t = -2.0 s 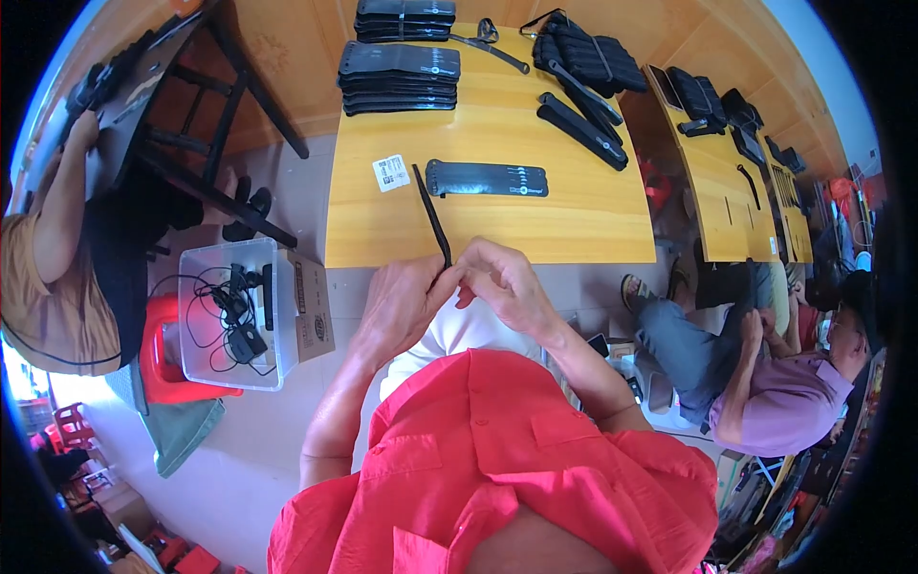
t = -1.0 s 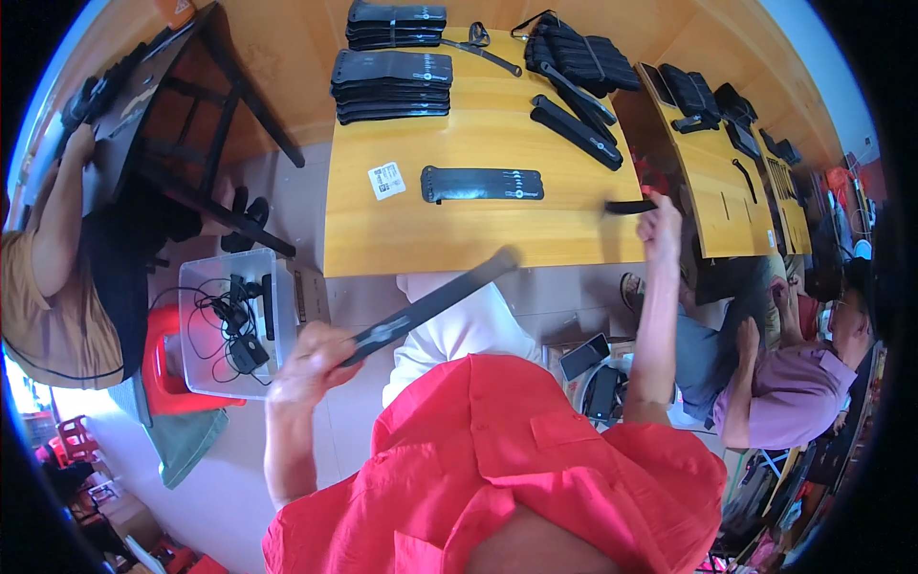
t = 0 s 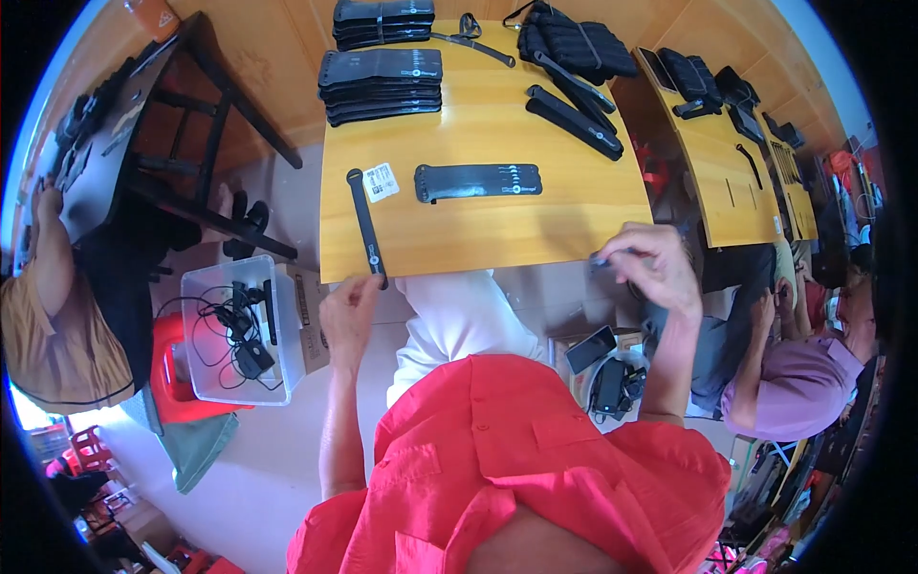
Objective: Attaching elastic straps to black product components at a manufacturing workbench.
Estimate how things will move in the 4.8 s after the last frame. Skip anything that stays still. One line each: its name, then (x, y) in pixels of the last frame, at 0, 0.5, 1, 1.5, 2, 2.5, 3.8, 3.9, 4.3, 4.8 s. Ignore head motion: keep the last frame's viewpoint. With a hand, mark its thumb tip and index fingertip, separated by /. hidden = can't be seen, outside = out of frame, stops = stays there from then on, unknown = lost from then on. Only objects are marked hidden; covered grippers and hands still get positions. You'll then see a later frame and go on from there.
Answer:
black strap with white logo: (608, 258) (502, 274) (481, 220) (481, 198) stops
left hand: (382, 282)/(374, 279) (466, 302)/(468, 302) (426, 225)/(426, 226) (416, 204)/(416, 200) stops
right hand: (611, 258)/(602, 255) (566, 252)/(556, 237) (546, 212)/(547, 213) (538, 192)/(540, 193) stops

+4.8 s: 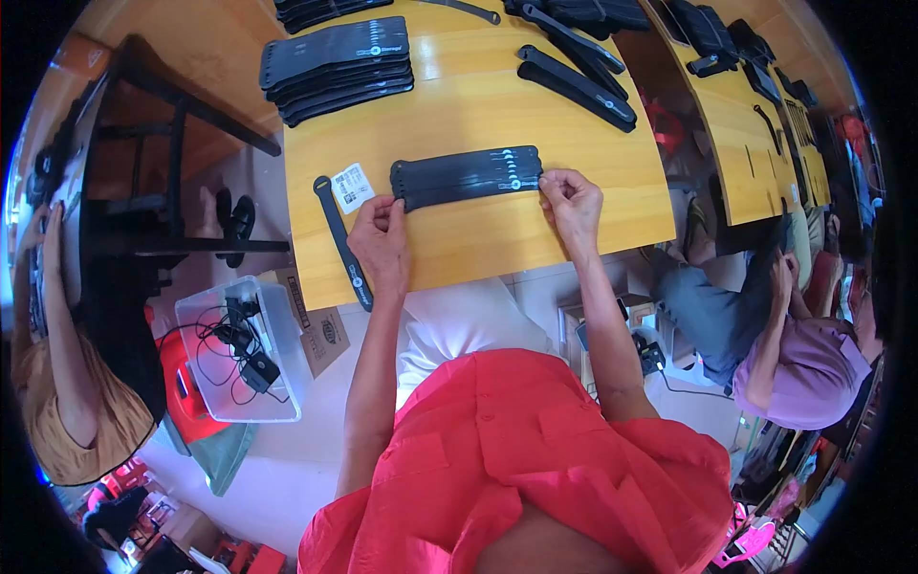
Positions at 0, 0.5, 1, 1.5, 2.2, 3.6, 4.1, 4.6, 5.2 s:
right hand: (543, 180)/(543, 180) (542, 179)/(541, 180) (543, 177)/(542, 179) (541, 177)/(541, 177) (543, 179)/(543, 178) (541, 174)/(540, 173) (501, 209)/(515, 168) (497, 211)/(515, 165) (411, 296)/(395, 249)

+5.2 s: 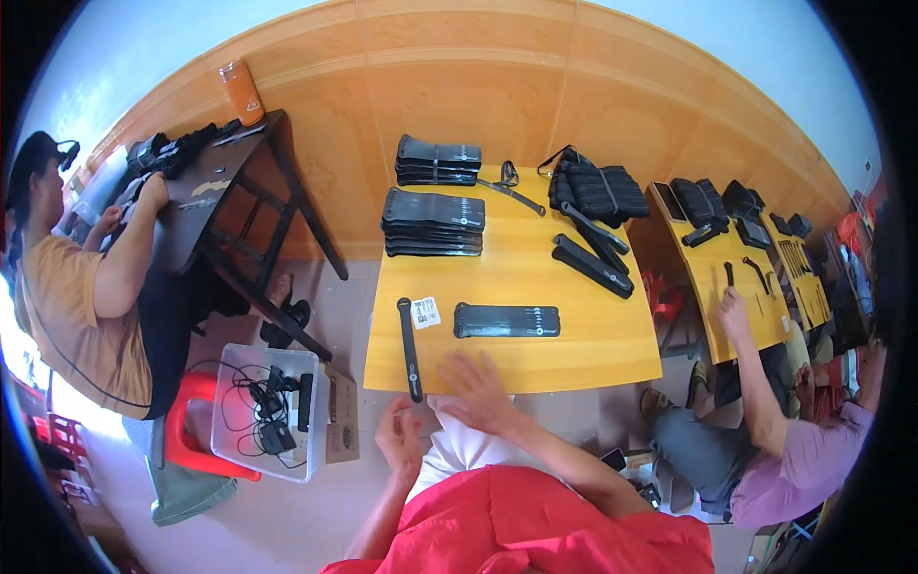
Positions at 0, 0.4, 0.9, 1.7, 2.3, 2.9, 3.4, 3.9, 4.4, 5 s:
thin stack of black straps: (410, 350) (410, 347) (409, 370) (430, 334) (435, 338) (431, 328) (431, 329) (429, 331) (420, 369) (455, 388)
left hand: (408, 411)/(405, 397) (390, 415)/(390, 405) (409, 402)/(431, 398) (452, 368)/(466, 355) (470, 370)/(477, 358) (485, 367)/(483, 357) (483, 366)/(484, 355) (481, 368)/(479, 355) (472, 403)/(440, 422) (458, 408)/(447, 422)
right hand: (447, 402)/(446, 362) (417, 404)/(405, 378) (426, 423)/(421, 402) (482, 391)/(477, 375) (494, 389)/(489, 379) (502, 386)/(500, 376) (504, 377)/(500, 371) (501, 378)/(497, 375) (475, 403)/(470, 401) (467, 411)/(466, 410)

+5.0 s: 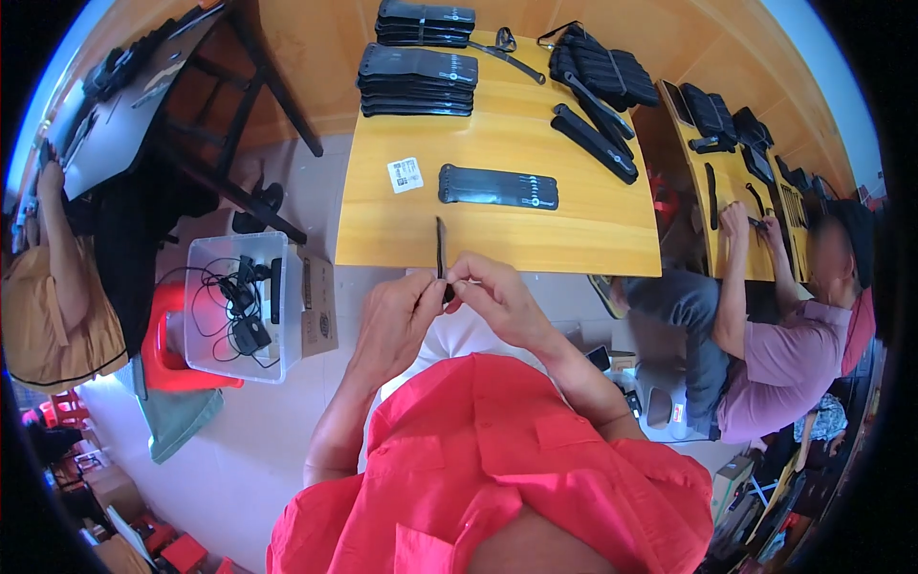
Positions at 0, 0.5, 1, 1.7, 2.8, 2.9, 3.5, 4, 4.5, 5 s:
thin stack of black straps: (440, 258) (444, 268) (430, 293) (339, 186) (374, 202) stops
black strap with white logo: hidden hidden (552, 243) (637, 199) (520, 278) (514, 276) (497, 211) stops
left hand: (444, 283)/(430, 300) (453, 291)/(457, 317) (362, 305)/(353, 336) (315, 241)/(330, 259) (472, 295)/(472, 304) (464, 290)/(465, 300) (434, 205)/(434, 207) stops
right hand: (454, 287)/(452, 286) (461, 295)/(469, 308) (609, 211)/(604, 224) (686, 204)/(680, 225) (587, 265)/(582, 248) (586, 263)/(582, 247) (557, 214)/(556, 214) stops

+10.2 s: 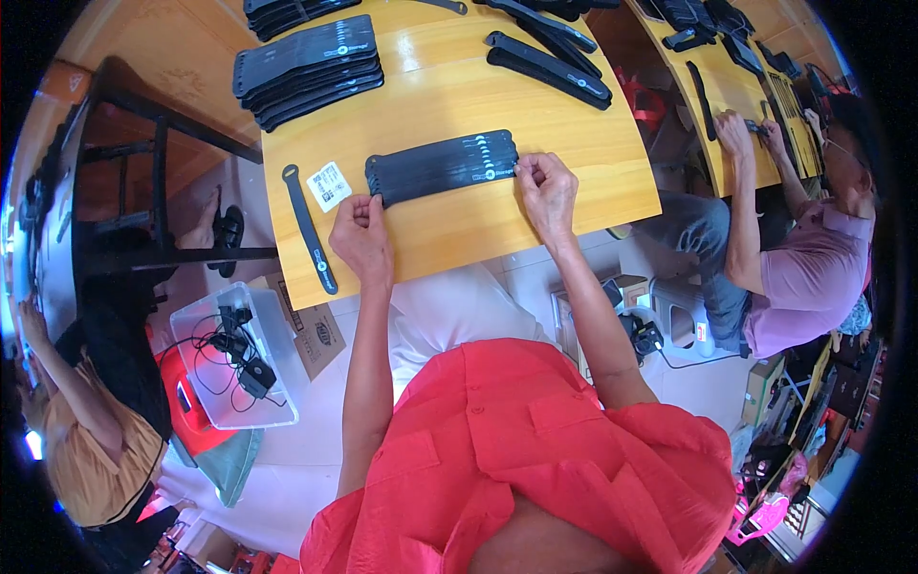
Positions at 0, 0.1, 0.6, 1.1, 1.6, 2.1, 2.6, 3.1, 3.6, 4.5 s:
thin stack of black straps: (308, 230) (308, 230) (308, 230) (308, 230) (308, 230) (309, 224) (332, 246) (343, 232) (337, 223) (340, 216)
left hand: (376, 197)/(373, 202) (377, 196)/(373, 202) (371, 192)/(369, 198) (445, 188)/(401, 144) (422, 191)/(372, 159) (310, 337)/(309, 324) (346, 297)/(364, 284) (403, 265)/(408, 262) (422, 253)/(417, 256) (419, 253)/(414, 255)
right hand: (521, 166)/(524, 164) (520, 166)/(524, 164) (519, 161)/(521, 159) (477, 169)/(490, 124) (469, 170)/(483, 125) (353, 299)/(324, 265) (375, 301)/(359, 287) (441, 288)/(428, 279) (454, 279)/(443, 270) (446, 270)/(441, 267)

